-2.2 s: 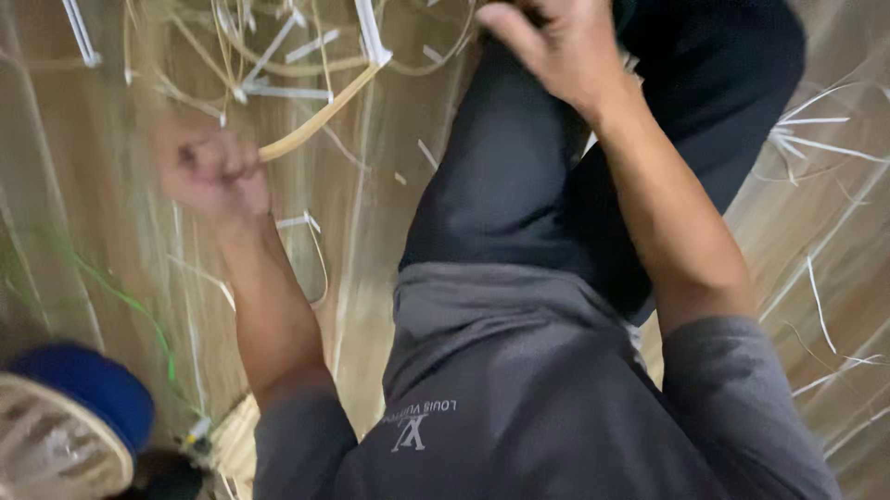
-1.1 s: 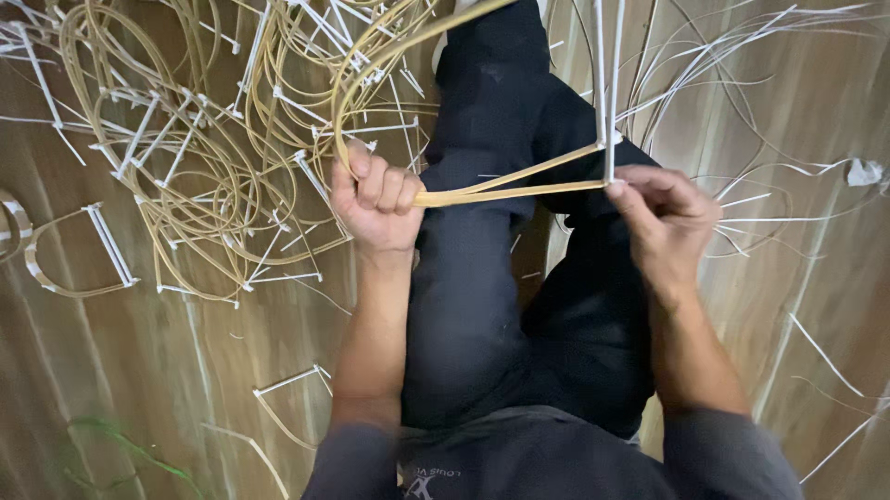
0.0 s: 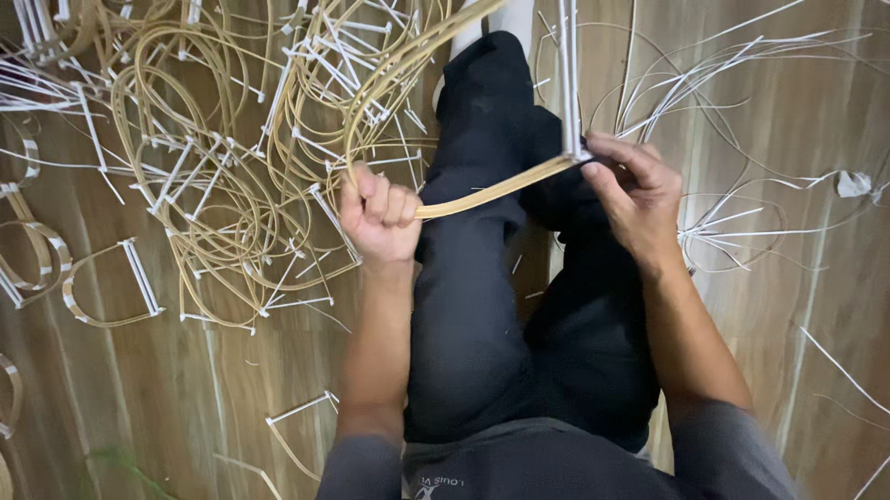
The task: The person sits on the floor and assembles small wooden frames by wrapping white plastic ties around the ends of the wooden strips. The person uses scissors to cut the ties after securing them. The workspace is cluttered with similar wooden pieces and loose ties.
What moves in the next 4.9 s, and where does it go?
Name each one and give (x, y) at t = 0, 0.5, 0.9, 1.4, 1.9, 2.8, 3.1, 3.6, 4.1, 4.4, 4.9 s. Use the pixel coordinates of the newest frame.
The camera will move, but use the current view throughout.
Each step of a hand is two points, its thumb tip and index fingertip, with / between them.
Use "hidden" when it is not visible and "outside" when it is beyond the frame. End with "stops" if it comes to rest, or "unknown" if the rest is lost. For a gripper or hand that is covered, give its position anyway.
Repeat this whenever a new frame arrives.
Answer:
pair of D-shaped wooden frames with white crossbars: (437, 210) (474, 259) (501, 311) (507, 311) (506, 310) (506, 308) (510, 325) (500, 327) (500, 331) (496, 320) (268, 302)
left hand: (340, 176)/(364, 196) (428, 283)/(427, 300) (481, 312)/(471, 322) (486, 312)/(476, 312) (484, 318)/(468, 328) (483, 311)/(468, 324) (486, 329)/(469, 339) (475, 330)/(461, 333) (480, 335)/(469, 343) (472, 320)/(448, 336) (124, 270)/(174, 319)
right hand: (590, 165)/(595, 142) (566, 258)/(587, 217) (522, 310)/(524, 290) (534, 309)/(534, 289) (534, 310)/(535, 287) (533, 319)/(530, 290) (538, 336)/(529, 303) (532, 345)/(518, 311) (530, 343)/(515, 311) (526, 339)/(513, 303) (601, 243)/(620, 210)

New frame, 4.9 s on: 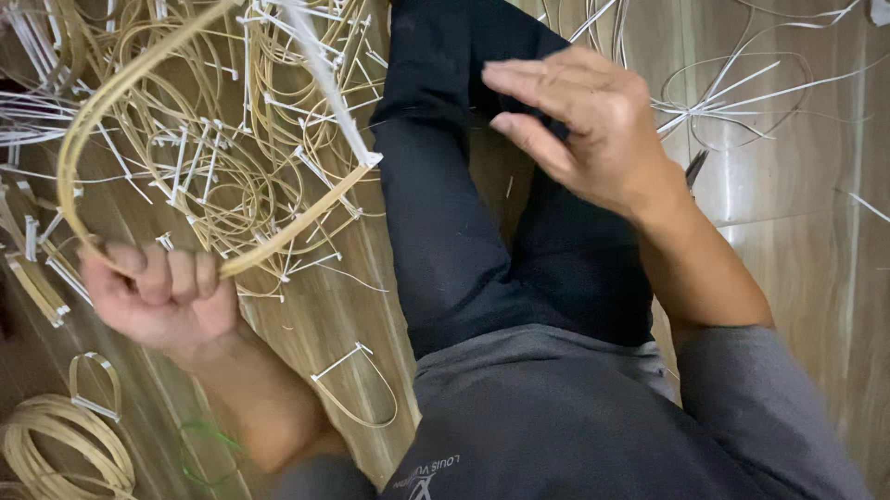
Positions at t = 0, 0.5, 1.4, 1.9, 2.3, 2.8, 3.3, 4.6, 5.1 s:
pair of D-shaped wooden frames with white crossbars: (229, 264) (245, 288) (397, 229) (395, 240) (399, 236) (397, 227) (408, 183) (424, 203) (432, 204)
long white plastic tie: hidden hidden hidden hidden outside outside outside (611, 147) hidden
left hand: (90, 253)/(137, 287) (96, 310)/(161, 329) (330, 271)/(337, 298) (323, 270)/(337, 292) (329, 276)/(333, 295) (333, 267)/(340, 285) (360, 211)/(366, 235) (404, 212)/(400, 226) (411, 214)/(408, 234)
right hand: (493, 127)/(489, 81) (641, 113)/(645, 88) (624, 50)/(625, 42) outside (575, 2)/outside outside outside (459, 187)/(423, 162) (462, 195)/(438, 170)

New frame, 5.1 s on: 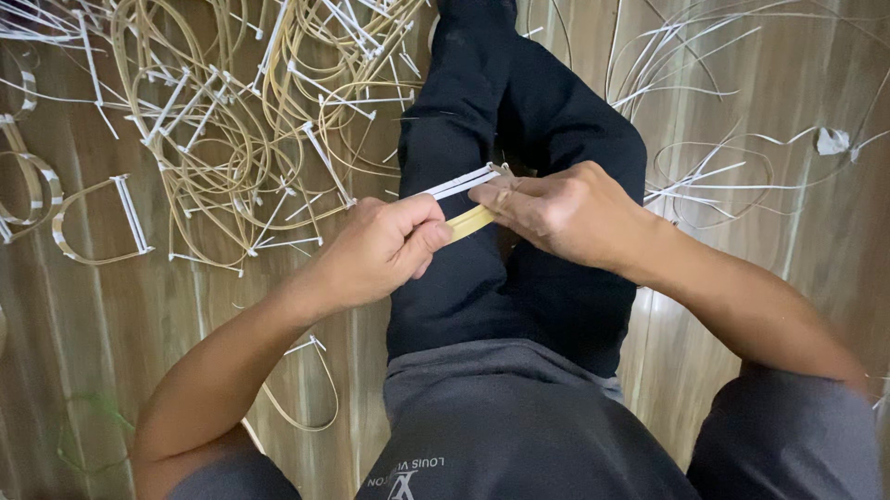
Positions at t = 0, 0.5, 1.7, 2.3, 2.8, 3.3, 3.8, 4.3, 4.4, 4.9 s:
pair of D-shaped wooden frames with white crossbars: (466, 222) (464, 225) (466, 195) (463, 187) (466, 184) (435, 166) (436, 168) (456, 184) (462, 189) (467, 190)
long white plastic tie: hidden hidden hidden (563, 334) (441, 225) (482, 254) (517, 261) (524, 260) (505, 249) (621, 257)
left hand: (446, 227)/(433, 246) (442, 234)/(437, 252) (437, 206)/(436, 233) (427, 197)/(440, 206) (426, 198)/(424, 220) (382, 179)/(383, 203) (389, 185)/(393, 206) (414, 196)/(412, 222) (421, 202)/(419, 227) (424, 200)/(420, 224)
right hand: (494, 220)/(479, 191) (498, 222)/(483, 197) outside/(837, 109) (466, 224)/(452, 259) (448, 243)/(478, 258) (563, 318)/(557, 314) (646, 326)/(634, 340) (588, 285)/(592, 242) (533, 274)/(531, 230) (464, 234)/(453, 246)

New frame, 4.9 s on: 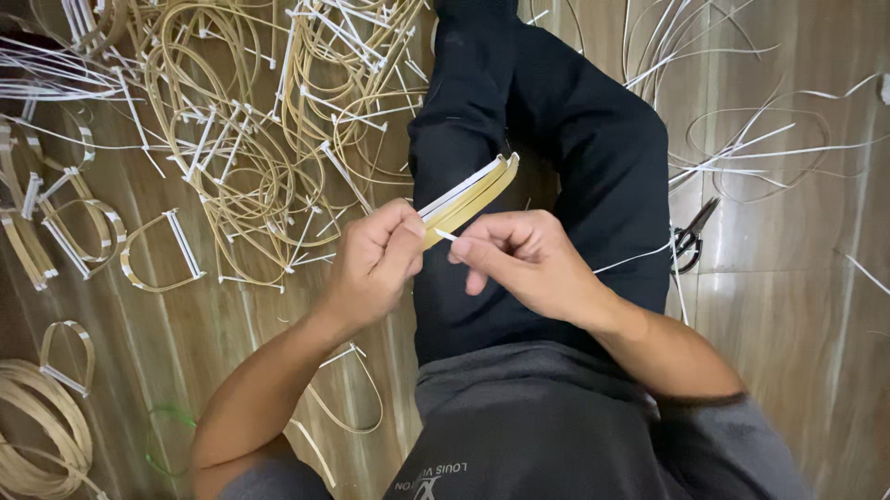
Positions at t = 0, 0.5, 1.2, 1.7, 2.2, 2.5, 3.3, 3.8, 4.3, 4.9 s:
pair of D-shaped wooden frames with white crossbars: (462, 206) (463, 206) (458, 204) (465, 202) (466, 192) (444, 181) (487, 200) (547, 253) (459, 169) (426, 165)
long white plastic tie: (626, 260) (626, 263) (630, 264) (635, 266) (635, 263) (633, 270) (648, 273) (477, 222) (552, 216) (473, 156)
left hand: (420, 221)/(420, 243) (422, 227)/(422, 244) (412, 228)/(409, 250) (414, 229)/(413, 253) (403, 224)/(403, 246) (379, 209)/(385, 231) (422, 230)/(433, 247) (474, 253)/(481, 272) (416, 193)/(425, 204) (461, 212)/(452, 208)
right hand: (462, 249)/(454, 262) (455, 250)/(449, 266) (446, 253)/(443, 273) (447, 254)/(439, 271) (446, 252)/(430, 257) (467, 243)/(449, 250) (490, 229)/(475, 232) (473, 193)/(462, 185) (454, 271)/(453, 204) (452, 215)/(433, 199)

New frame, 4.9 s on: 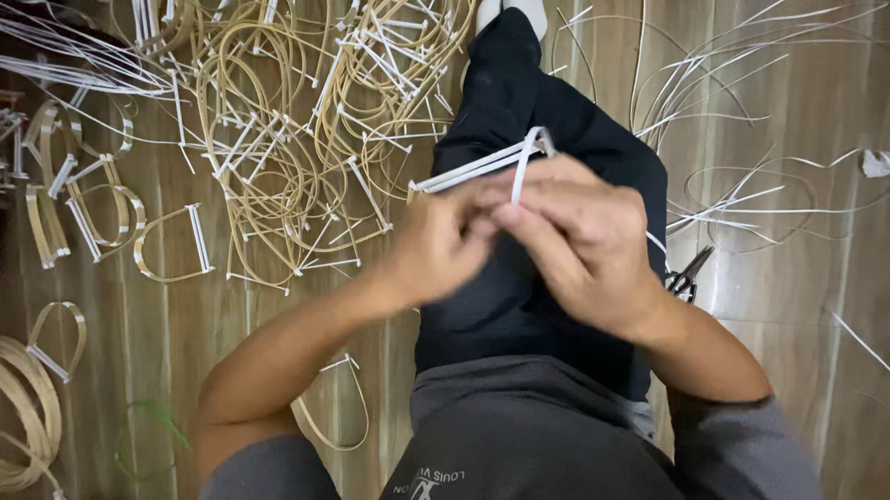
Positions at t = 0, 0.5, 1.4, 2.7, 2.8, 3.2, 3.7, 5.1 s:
pair of D-shaped wooden frames with white crossbars: (473, 172) (483, 149) (276, 60) (545, 242) (546, 240) (509, 191) (478, 159) (263, 43)
long white plastic tie: (523, 167) (572, 157) (483, 179) (477, 202) (477, 198) (471, 175) (546, 170) (508, 186)
left hand: (500, 219)/(492, 214) (429, 161)/(434, 185) (254, 81)/(260, 96) (487, 246)/(490, 270) (482, 242)/(487, 264) (474, 232)/(475, 233) (461, 207)/(451, 201) (248, 93)/(249, 110)
right hand: (502, 215)/(486, 198) (479, 244)/(468, 241) (673, 206)/(701, 180) (473, 155)/(462, 151) (468, 154)/(460, 147) (514, 270)/(521, 216) (482, 268)/(471, 268) (722, 218)/(711, 214)

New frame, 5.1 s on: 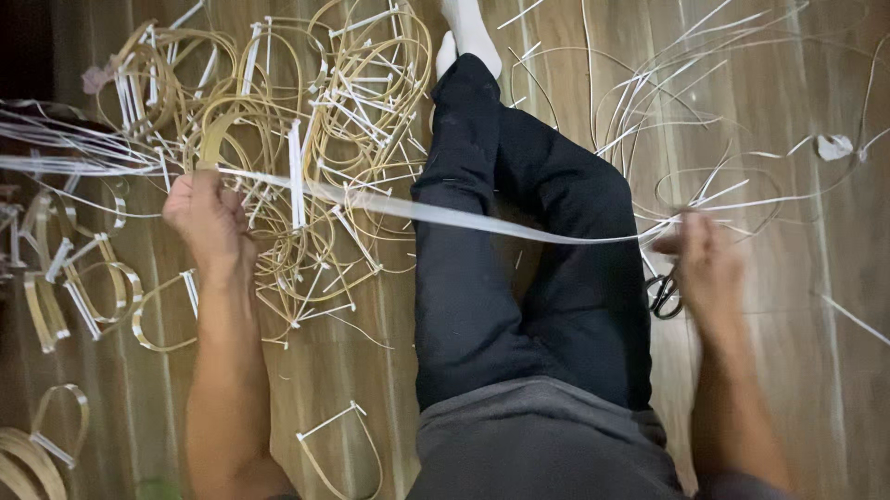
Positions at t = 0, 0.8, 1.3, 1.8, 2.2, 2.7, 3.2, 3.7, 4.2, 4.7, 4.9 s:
pair of D-shaped wooden frames with white crossbars: (229, 125) (491, 239) (503, 239) (495, 157) (442, 202) (425, 195) (386, 147) (342, 156) (455, 225) (511, 272) (483, 240)
long white plastic tie: (466, 219) (572, 194) (443, 238) (447, 197) (501, 217) (443, 237) (416, 231) (493, 253) (566, 281) (436, 241) (574, 275)
left hand: (220, 169)/(222, 184) (457, 277)/(454, 286) (457, 275)/(466, 284) (462, 275)/(453, 279) (429, 242)/(425, 242) (413, 244)/(401, 249) (350, 184)/(352, 202) (322, 188)/(325, 197) (427, 264)/(418, 272) (459, 290)/(471, 307) (440, 270)/(451, 282)
right hand: (664, 221)/(657, 218) (468, 241)/(454, 247) (436, 225)/(432, 212) (449, 264)/(447, 233) (479, 271)/(473, 282) (480, 256)/(471, 266) (457, 267)/(453, 274) (634, 218)/(627, 202) (454, 276)/(449, 285) (420, 206)/(410, 194) (445, 269)/(431, 235)

